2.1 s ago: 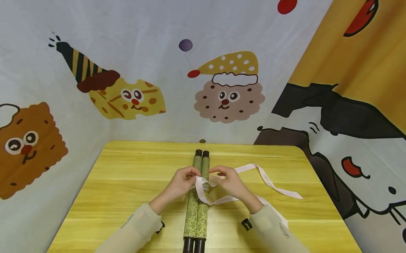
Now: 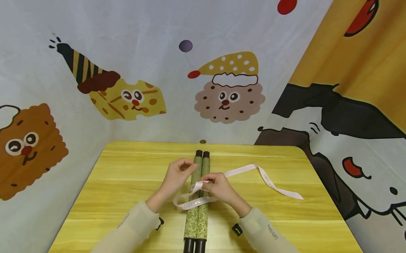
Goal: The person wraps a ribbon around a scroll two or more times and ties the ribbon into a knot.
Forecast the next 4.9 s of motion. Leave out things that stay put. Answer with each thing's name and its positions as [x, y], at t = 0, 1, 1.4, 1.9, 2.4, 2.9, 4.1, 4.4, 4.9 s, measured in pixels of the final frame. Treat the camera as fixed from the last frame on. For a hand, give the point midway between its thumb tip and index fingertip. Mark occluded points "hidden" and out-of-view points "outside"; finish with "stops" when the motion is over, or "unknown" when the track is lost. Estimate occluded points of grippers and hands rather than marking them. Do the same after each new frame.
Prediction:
left hand: [198, 168] [195, 186] [201, 180] [202, 182] [201, 181] [201, 182] [200, 182] [200, 182] [202, 189]

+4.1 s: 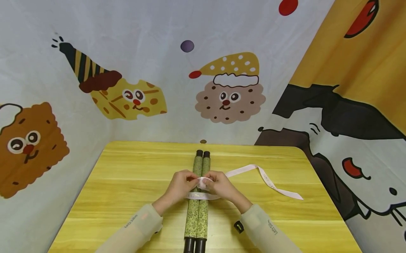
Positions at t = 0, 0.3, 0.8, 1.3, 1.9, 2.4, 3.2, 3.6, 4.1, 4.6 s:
left hand: [200, 181] [201, 182] [203, 188] [203, 187] [203, 187] [200, 187] [194, 185] [188, 183] [175, 183] [163, 183]
right hand: [203, 182] [203, 181] [204, 180] [204, 180] [203, 180] [204, 179] [209, 180] [212, 181] [219, 183] [226, 184]

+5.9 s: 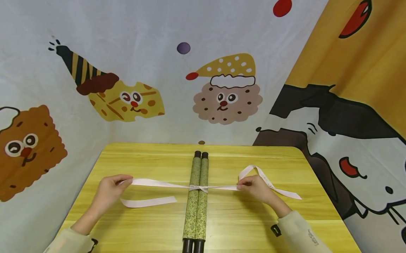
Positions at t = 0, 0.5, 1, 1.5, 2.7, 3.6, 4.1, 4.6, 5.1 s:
left hand: [133, 180] [130, 185] [130, 186] [135, 185] [184, 193] [184, 197] [187, 185] [193, 179] [196, 178]

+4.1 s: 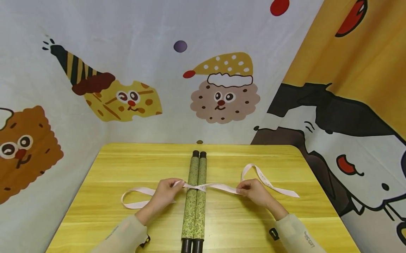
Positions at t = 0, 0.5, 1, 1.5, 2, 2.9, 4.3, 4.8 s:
left hand: [185, 184] [191, 179] stops
right hand: [238, 192] [237, 192] [236, 193] [236, 194] [248, 188] [284, 190] [277, 198] [262, 188]

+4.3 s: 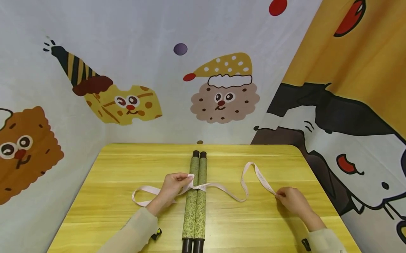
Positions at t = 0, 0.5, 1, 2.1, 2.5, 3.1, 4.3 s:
right hand: [277, 198] [262, 188] [240, 178] [199, 169] [193, 167] [197, 170] [196, 179]

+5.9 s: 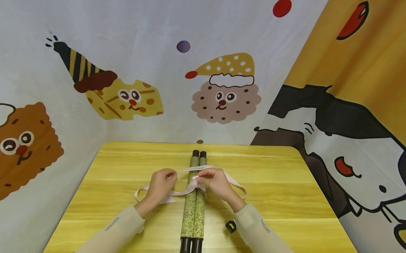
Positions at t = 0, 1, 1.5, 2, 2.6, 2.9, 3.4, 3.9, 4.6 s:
left hand: [178, 176] [200, 210] [215, 213] [208, 210] [195, 180] stops
right hand: [197, 179] [196, 178] [197, 178] [197, 179] [196, 180] [196, 180] [197, 182] [195, 197] [214, 204]

